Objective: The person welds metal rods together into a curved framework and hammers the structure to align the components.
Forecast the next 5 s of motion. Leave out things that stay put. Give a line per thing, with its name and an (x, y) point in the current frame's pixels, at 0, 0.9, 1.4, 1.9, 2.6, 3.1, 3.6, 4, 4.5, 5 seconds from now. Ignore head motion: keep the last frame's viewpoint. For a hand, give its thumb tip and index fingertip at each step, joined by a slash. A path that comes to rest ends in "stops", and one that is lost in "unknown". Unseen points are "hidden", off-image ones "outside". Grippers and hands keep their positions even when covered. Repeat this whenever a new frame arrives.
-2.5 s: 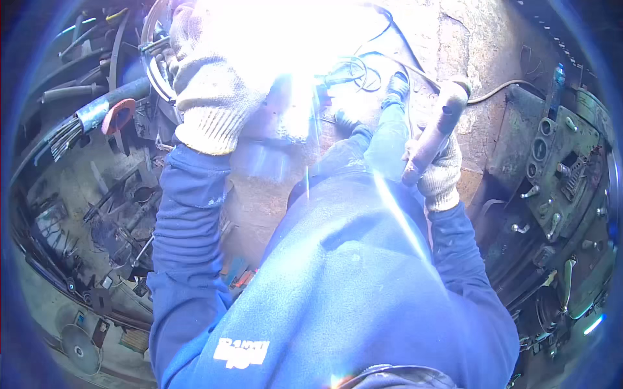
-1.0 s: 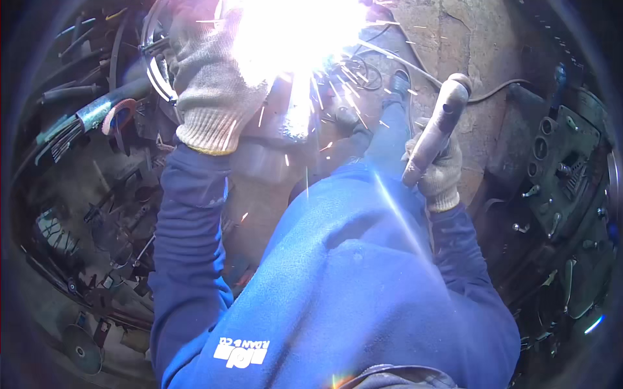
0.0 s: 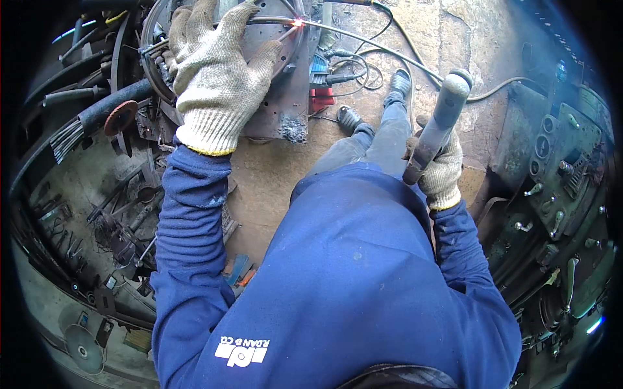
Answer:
welding electrode holder with rod: (441, 124) (454, 124) (443, 123) (438, 122) (437, 121) (459, 125) (480, 130) (486, 131) (493, 126) hidden
left hand: (274, 43)/(260, 2) (269, 32)/outside (280, 43)/(264, 1) (278, 42)/(264, 1) (276, 49)/(269, 9) (266, 28)/outside (275, 42)/outside (264, 49)/outside (254, 53)/(256, 4) (275, 46)/(261, 5)
right hand: (404, 143)/(419, 117) (416, 140)/(428, 116) (408, 142)/(419, 117) (405, 142)/(416, 119) (405, 141)/(412, 132) (424, 136)/(431, 118) (444, 135)/(453, 117) (453, 135)/(463, 122) (466, 129)/(471, 118) unknown

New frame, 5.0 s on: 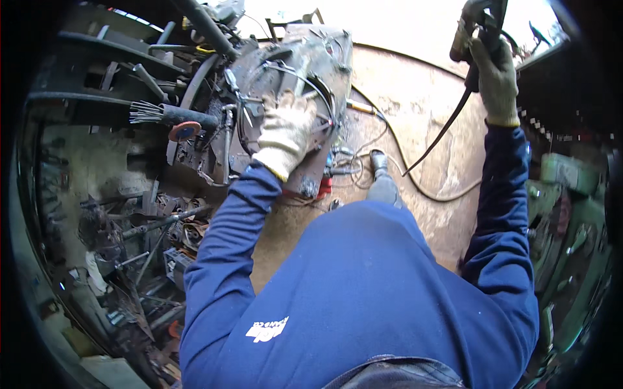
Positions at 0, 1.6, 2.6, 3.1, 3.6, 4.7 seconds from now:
curved metal rod framework: (290, 102) (290, 102) (282, 117) (281, 116) (285, 117) (284, 112)
left hand: (310, 133)/(310, 104) (286, 155)/(282, 162) (297, 137)/(306, 142) (266, 165)/(261, 169) (237, 126)/(233, 123) (243, 122)/(237, 119)
right hand: (474, 39)/(473, 35) outside (317, 102)/(325, 107) (308, 77)/(309, 81) (279, 80)/(290, 79) (266, 60)/(269, 60)

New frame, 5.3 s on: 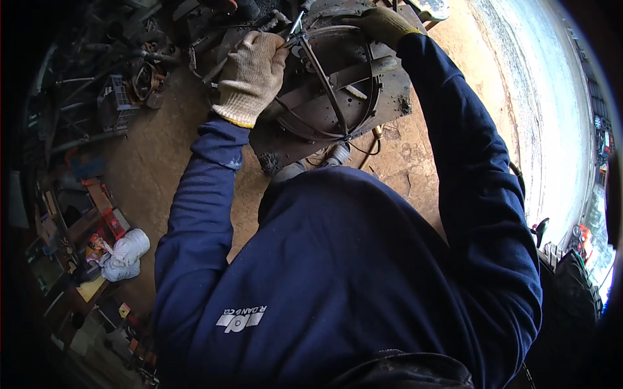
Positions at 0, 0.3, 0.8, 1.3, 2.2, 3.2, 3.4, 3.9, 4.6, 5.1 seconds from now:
left hand: (284, 51)/(280, 44) (284, 49)/(281, 43) (282, 52)/(278, 47) (286, 49)/(280, 43) (270, 52)/(269, 45) (261, 52)/(261, 46) (225, 65)/(225, 55) (244, 78)/(250, 67) (242, 75)/(249, 66) (252, 116)/(250, 112)
right hand: (355, 27)/(341, 22) (355, 35)/(335, 22) (352, 25)/(343, 24) (369, 3)/(381, 21) (359, 51)/(381, 48) (365, 51)/(374, 48) (380, 68)/(381, 67) (361, 103)/(364, 111) (363, 101)/(364, 109) (436, 110)/(421, 111)

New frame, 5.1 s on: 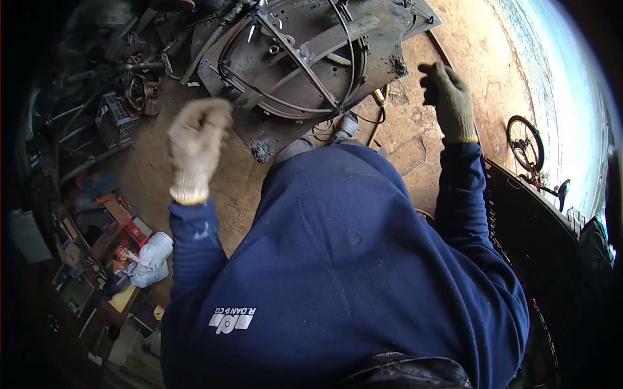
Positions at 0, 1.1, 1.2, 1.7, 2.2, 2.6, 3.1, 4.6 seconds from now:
curved metal rod framework: (295, 58) (296, 57) (294, 54) (297, 49) (303, 43) (303, 43) (303, 43) (297, 53)
left hand: (227, 110)/(227, 106) (286, 90)/(295, 99) (287, 91)/(295, 100) (279, 113)/(285, 115) (252, 135)/(238, 132) outside (252, 2)/outside (309, 76)/(245, 77)
right hand: (431, 64)/(416, 68) (394, 71)/(391, 70) (405, 56)/(400, 54) outside outside unknown

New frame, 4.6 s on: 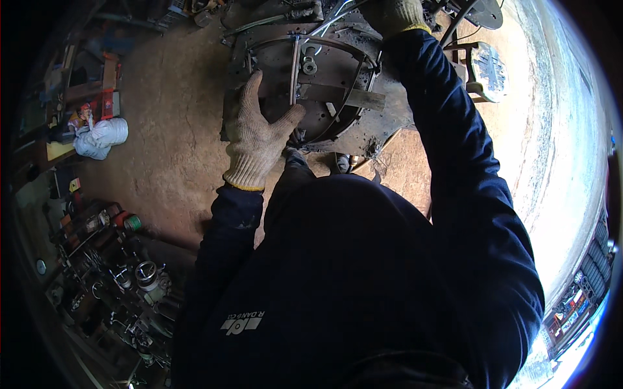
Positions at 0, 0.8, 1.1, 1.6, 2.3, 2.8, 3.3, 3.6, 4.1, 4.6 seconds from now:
curved metal rod framework: (304, 88) (299, 90) (302, 85) (303, 87) (296, 85) (311, 78) (305, 88) (303, 99) (300, 101) (300, 110)
left hand: (300, 109)/(259, 74) (298, 116)/(254, 77) (303, 112)/(255, 72) (302, 109)/(258, 75) (252, 78)/(242, 76) (279, 105)/(283, 117) (272, 108)/(277, 119) (271, 117)/(277, 129) (262, 107)/(273, 120) (275, 125)/(317, 117)
right hand: outside outside outside outside (339, 122)/(344, 125) (339, 120)/(339, 125) (348, 131)/(341, 129) (346, 181)/(339, 170) (278, 158)/(278, 144) (280, 152)/(278, 138)

